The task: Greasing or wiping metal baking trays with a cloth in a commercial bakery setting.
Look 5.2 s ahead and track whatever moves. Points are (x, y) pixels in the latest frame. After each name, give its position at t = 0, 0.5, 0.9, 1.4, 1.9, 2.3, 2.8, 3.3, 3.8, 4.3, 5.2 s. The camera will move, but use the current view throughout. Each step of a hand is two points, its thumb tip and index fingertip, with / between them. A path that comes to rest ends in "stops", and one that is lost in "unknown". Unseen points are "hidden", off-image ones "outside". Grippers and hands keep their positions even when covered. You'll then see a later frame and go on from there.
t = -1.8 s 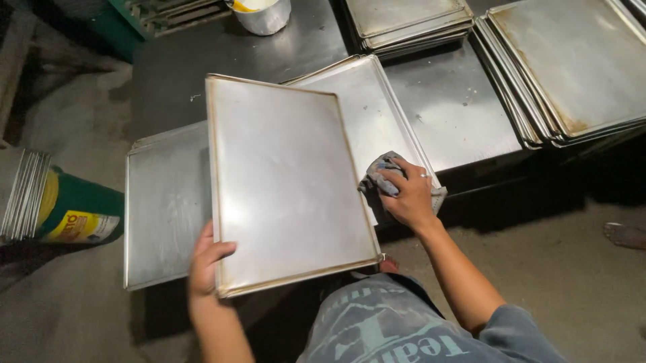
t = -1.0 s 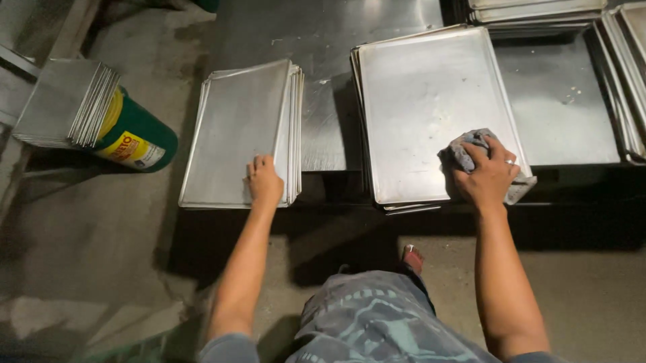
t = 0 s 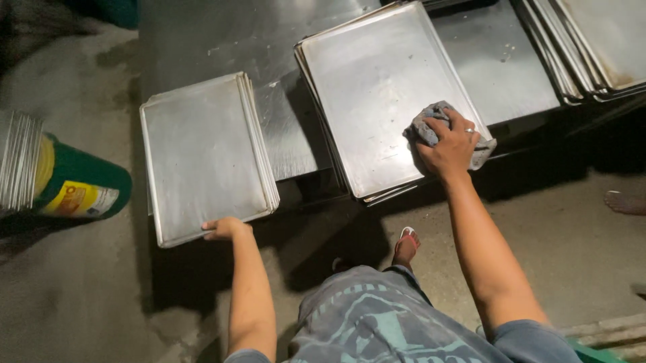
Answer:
grey cloth rag: (438, 125) (435, 121) (434, 118) (439, 124) (436, 111) (426, 113) (428, 115) (421, 120) (422, 117) (428, 119) (432, 120)
left hand: (201, 227)/(203, 236) (197, 224)/(197, 237) (298, 180)/(289, 169) (340, 147)/(323, 133) (337, 153)/(323, 138) (336, 154)/(323, 140) (338, 158)/(326, 142) (335, 156)/(323, 140) (335, 159)/(323, 144) (338, 157)/(327, 141) (339, 158)/(328, 143)
right hand: (417, 142)/(425, 121) (411, 140)/(421, 119) (409, 139)/(420, 116) (413, 143)/(424, 121) (421, 134)/(422, 111) (404, 140)/(407, 113) (402, 142)/(407, 115) (398, 142)/(403, 115) (400, 141)/(404, 116) (403, 140)/(409, 114) (404, 141)/(410, 117)

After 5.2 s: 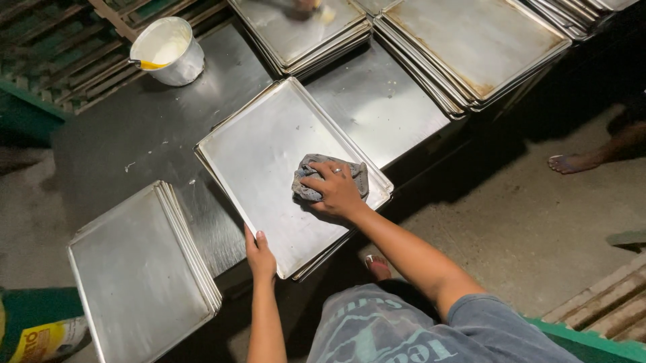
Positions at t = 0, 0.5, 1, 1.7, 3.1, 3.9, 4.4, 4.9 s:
grey cloth rag: (324, 176) (322, 177) (323, 178) (321, 180) (279, 209) (275, 203) (256, 113) (340, 196)
metal baking tray: (291, 175) (291, 175) (291, 175) (291, 175) (274, 167) (276, 166) (273, 162) (274, 160)
left hand: (261, 232)/(248, 220) (259, 232)/(246, 220) (260, 233)/(247, 222) (260, 234)/(247, 222) (239, 227)/(229, 216) (240, 231)/(234, 224) (239, 227)/(232, 220) (241, 226)/(234, 217)
right hand: (307, 202)/(302, 181) (307, 203)/(301, 181) (309, 205)/(302, 182) (308, 205)/(300, 184) (278, 242)/(254, 226) (279, 235)/(254, 222) (247, 129)/(235, 116) (354, 219)/(328, 209)

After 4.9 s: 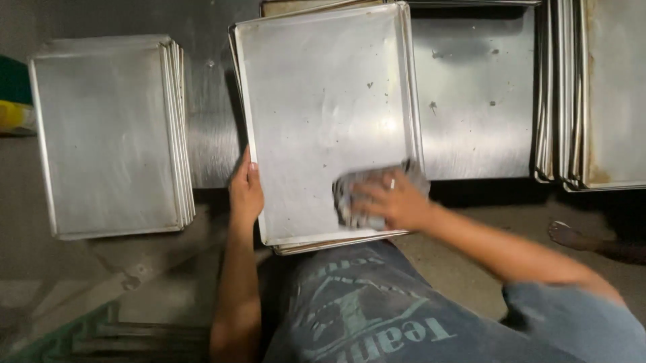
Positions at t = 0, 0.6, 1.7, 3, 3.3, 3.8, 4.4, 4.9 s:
grey cloth rag: (376, 194) (433, 144) (394, 235) (426, 158) (418, 232) (413, 239) (279, 251) (348, 39)
metal baking tray: (328, 125) (316, 134) (331, 133) (339, 131) (339, 187) (318, 211) (274, 211) (308, 150)
left hand: (253, 164)/(248, 146) (256, 162)/(252, 142) (262, 153)/(259, 135) (257, 155)/(256, 156) (307, 218)/(294, 179) (300, 264)/(326, 268) (181, 252)/(209, 215) (248, 212)/(252, 204)
right hand: (374, 224)/(355, 203) (401, 156)/(400, 139) (372, 238)/(375, 221) (396, 168)/(399, 150) (413, 235)/(427, 218) (428, 231)/(425, 224) (265, 293)/(236, 270) (328, 69)/(321, 36)

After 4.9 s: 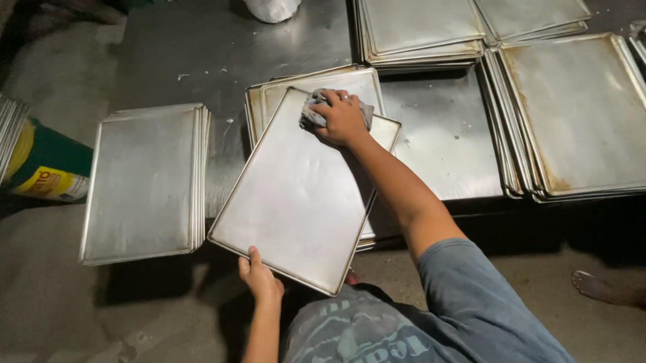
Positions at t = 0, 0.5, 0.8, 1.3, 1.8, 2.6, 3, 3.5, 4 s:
grey cloth rag: (331, 111) (285, 227) (285, 137) (293, 212) (383, 115) (337, 209) (364, 183) (362, 190) (351, 176)
metal baking tray: (303, 192) (315, 182) (321, 186) (321, 187) (319, 188) (112, 201) (131, 207) (163, 194) (155, 192)
left hand: (249, 248)/(253, 244) (263, 254)/(267, 251) (269, 256)/(274, 259) (267, 254)/(271, 260) (257, 252)/(259, 257) (91, 321)/(47, 307) (126, 262)/(151, 244) (180, 266)/(184, 247) (294, 198)/(272, 180)
right hand: (318, 131)/(312, 109) (279, 259)/(259, 241) (280, 154)/(261, 142) (287, 247)/(266, 223) (372, 131)/(364, 108) (335, 233)/(320, 208) (344, 198)/(340, 173) (345, 205)/(344, 180) (348, 184)/(352, 159)

